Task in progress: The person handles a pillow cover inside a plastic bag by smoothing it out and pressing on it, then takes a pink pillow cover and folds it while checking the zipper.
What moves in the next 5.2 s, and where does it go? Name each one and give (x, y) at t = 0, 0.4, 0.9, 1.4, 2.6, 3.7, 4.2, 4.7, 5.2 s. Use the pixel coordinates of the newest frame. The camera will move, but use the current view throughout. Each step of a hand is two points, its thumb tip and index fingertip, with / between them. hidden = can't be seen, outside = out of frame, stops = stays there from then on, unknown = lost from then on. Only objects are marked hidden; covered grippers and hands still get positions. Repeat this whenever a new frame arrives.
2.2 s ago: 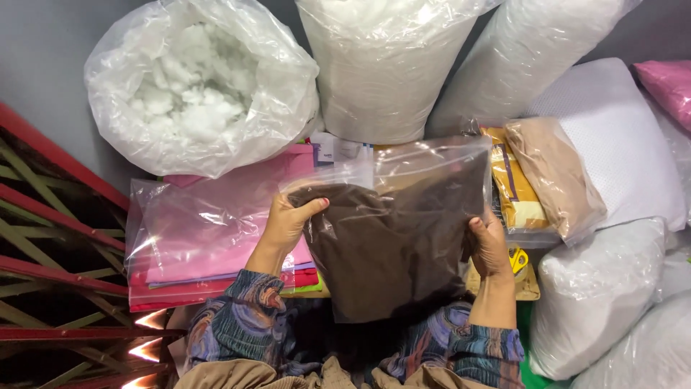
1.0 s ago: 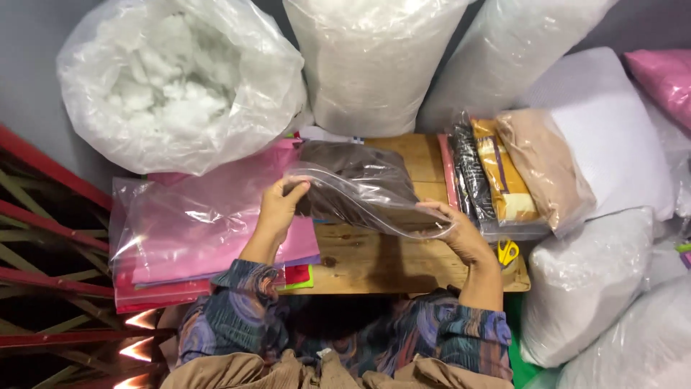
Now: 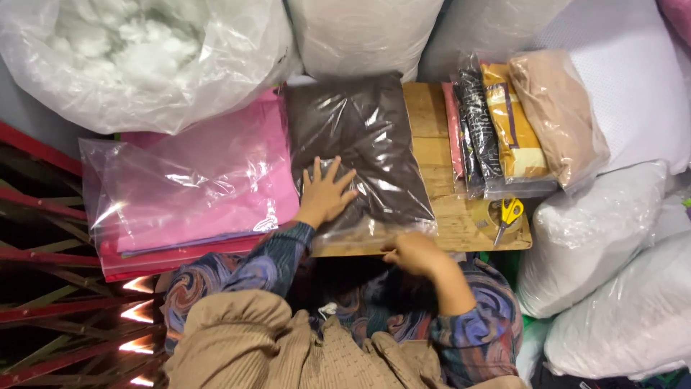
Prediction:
brown pillow cover in clear zip bag: (356, 157) (354, 152) (352, 153) (356, 154) (357, 159) (345, 156) (340, 150) stops
left hand: (357, 192)/(354, 175) (356, 243)/(358, 228) (339, 240)/(339, 221) (343, 205)/(343, 203) (371, 184)/(370, 167) (372, 185)/(361, 153) (376, 199)/(366, 162) (365, 207)/(359, 170) (353, 255)/(351, 220)
right hand: (385, 256)/(387, 254) (394, 242)/(386, 220) (387, 258)/(386, 249) (379, 243)/(375, 231) (360, 230)/(357, 224) (353, 224)/(363, 197) (348, 198)/(349, 175) (401, 237)/(400, 221) (419, 208)/(422, 188)

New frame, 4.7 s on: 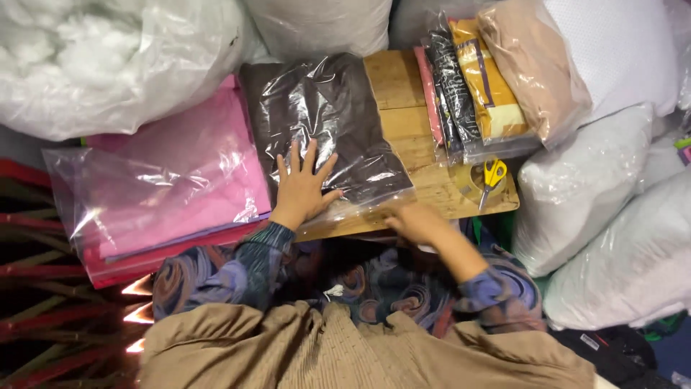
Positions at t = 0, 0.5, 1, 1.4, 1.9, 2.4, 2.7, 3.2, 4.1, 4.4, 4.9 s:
brown pillow cover in clear zip bag: (322, 138) (319, 139) (324, 127) (331, 113) (322, 124) stops
left hand: (343, 193)/(334, 157) (337, 242)/(332, 208) (328, 190)/(325, 189) (285, 185)/(286, 172) (295, 170)/(291, 167) (298, 167)/(298, 165) (304, 167)/(304, 165) (310, 162)/(307, 162) (312, 166)/(307, 166) stops
right hand: (386, 220)/(384, 203) (402, 188)/(404, 168) (413, 146)/(407, 134) (455, 125)/(454, 112) (364, 146)/(370, 121) (329, 167)/(325, 155) (315, 166)/(314, 162) (315, 161)/(317, 161) (319, 166)/(314, 153) stops

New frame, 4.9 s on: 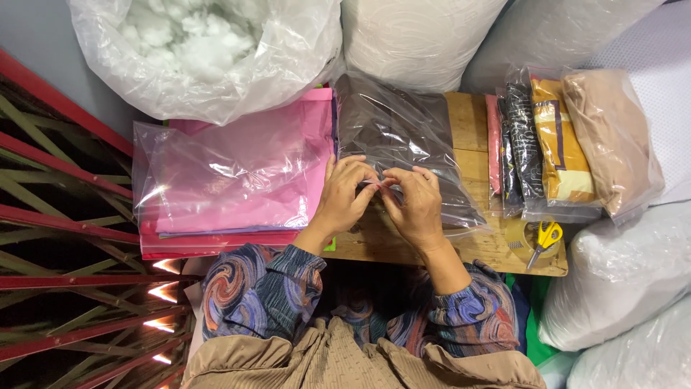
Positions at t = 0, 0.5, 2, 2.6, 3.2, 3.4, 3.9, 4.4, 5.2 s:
left hand: (379, 186)/(375, 186) (377, 188)/(371, 184) (370, 183)/(367, 186) (369, 183)/(365, 189) (371, 186)/(368, 189) (370, 186)/(368, 189) (362, 180)/(359, 172) (368, 183)/(366, 181) (377, 181)/(382, 177)
right hand: (382, 186)/(384, 174) (384, 186)/(387, 171) (376, 196)/(373, 177) (379, 197)/(377, 177) (377, 199)/(377, 177) (377, 200)/(375, 178) (399, 188)/(404, 167) (387, 191)/(390, 182) (388, 184)/(391, 185)

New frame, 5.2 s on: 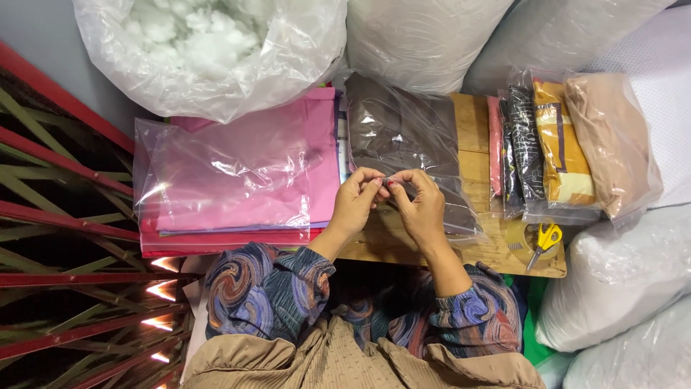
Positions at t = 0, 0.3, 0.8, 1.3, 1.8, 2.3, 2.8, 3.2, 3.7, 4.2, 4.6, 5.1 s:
brown pillow cover in clear zip bag: (406, 149) (405, 149) (409, 147) (404, 148) (404, 150) (405, 148) (405, 148) (402, 148) (400, 150) (399, 151) (398, 148) (392, 143)
left hand: (377, 180)/(382, 176) (379, 183)/(384, 179) (362, 172)/(375, 199) (373, 173)/(381, 194) (377, 175)/(379, 194) (373, 173)/(378, 193) (378, 177)/(379, 193) (372, 173)/(374, 192) (380, 188)/(380, 186) (364, 174)/(362, 175) (347, 167)/(346, 167) (322, 158)/(322, 159)
right hand: (389, 183)/(391, 183) (388, 186)/(391, 181) (393, 181)/(396, 181) (382, 189)/(387, 189) (376, 192)/(384, 193) (385, 190)/(391, 192) (380, 192)/(385, 192) (386, 190)/(389, 191) (386, 193)/(392, 178) (389, 192)/(396, 171) (398, 191)/(405, 169) (415, 189)/(423, 168)

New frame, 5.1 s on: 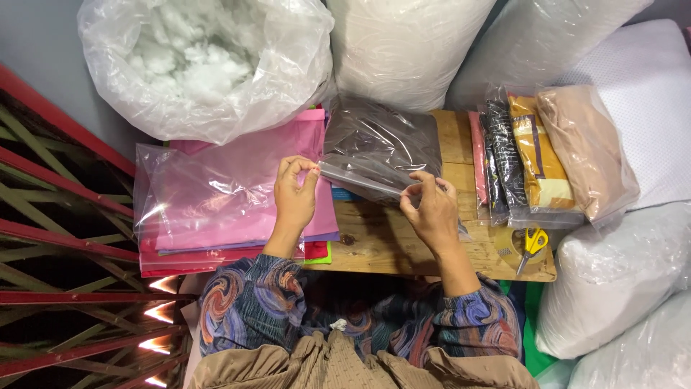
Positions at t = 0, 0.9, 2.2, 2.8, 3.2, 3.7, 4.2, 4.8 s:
left hand: (318, 172)/(318, 172) (363, 193)/(361, 200) (367, 194)/(368, 195) (371, 197)/(370, 200) (372, 198)/(370, 200) stops
right hand: (407, 198)/(412, 178) (393, 206)/(384, 185) (388, 208)/(386, 180) stops

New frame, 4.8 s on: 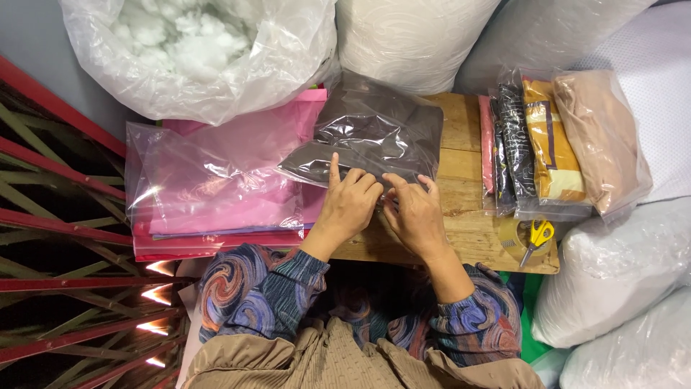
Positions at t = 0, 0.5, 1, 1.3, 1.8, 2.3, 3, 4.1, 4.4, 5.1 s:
brown pillow cover in clear zip bag: (376, 142) (376, 142) (374, 140) (374, 140) (373, 139) (368, 139) (366, 135) stops
left hand: (377, 191)/(375, 192) (378, 191)/(376, 194) (379, 189)/(377, 191) (379, 188)/(377, 193) (380, 186)/(375, 193) (378, 186)/(377, 190) (360, 167)/(358, 169) (356, 169)/(352, 168) (358, 170)/(354, 170) (361, 174)/(357, 175)
right hand: (390, 203)/(386, 174) (390, 203)/(385, 175) (391, 202)/(390, 173) (391, 202)/(388, 174) (392, 196)/(385, 173) (397, 194)/(390, 174) (428, 191)/(441, 161) (417, 185)/(430, 164) (416, 186)/(429, 165) (416, 190)/(424, 170)

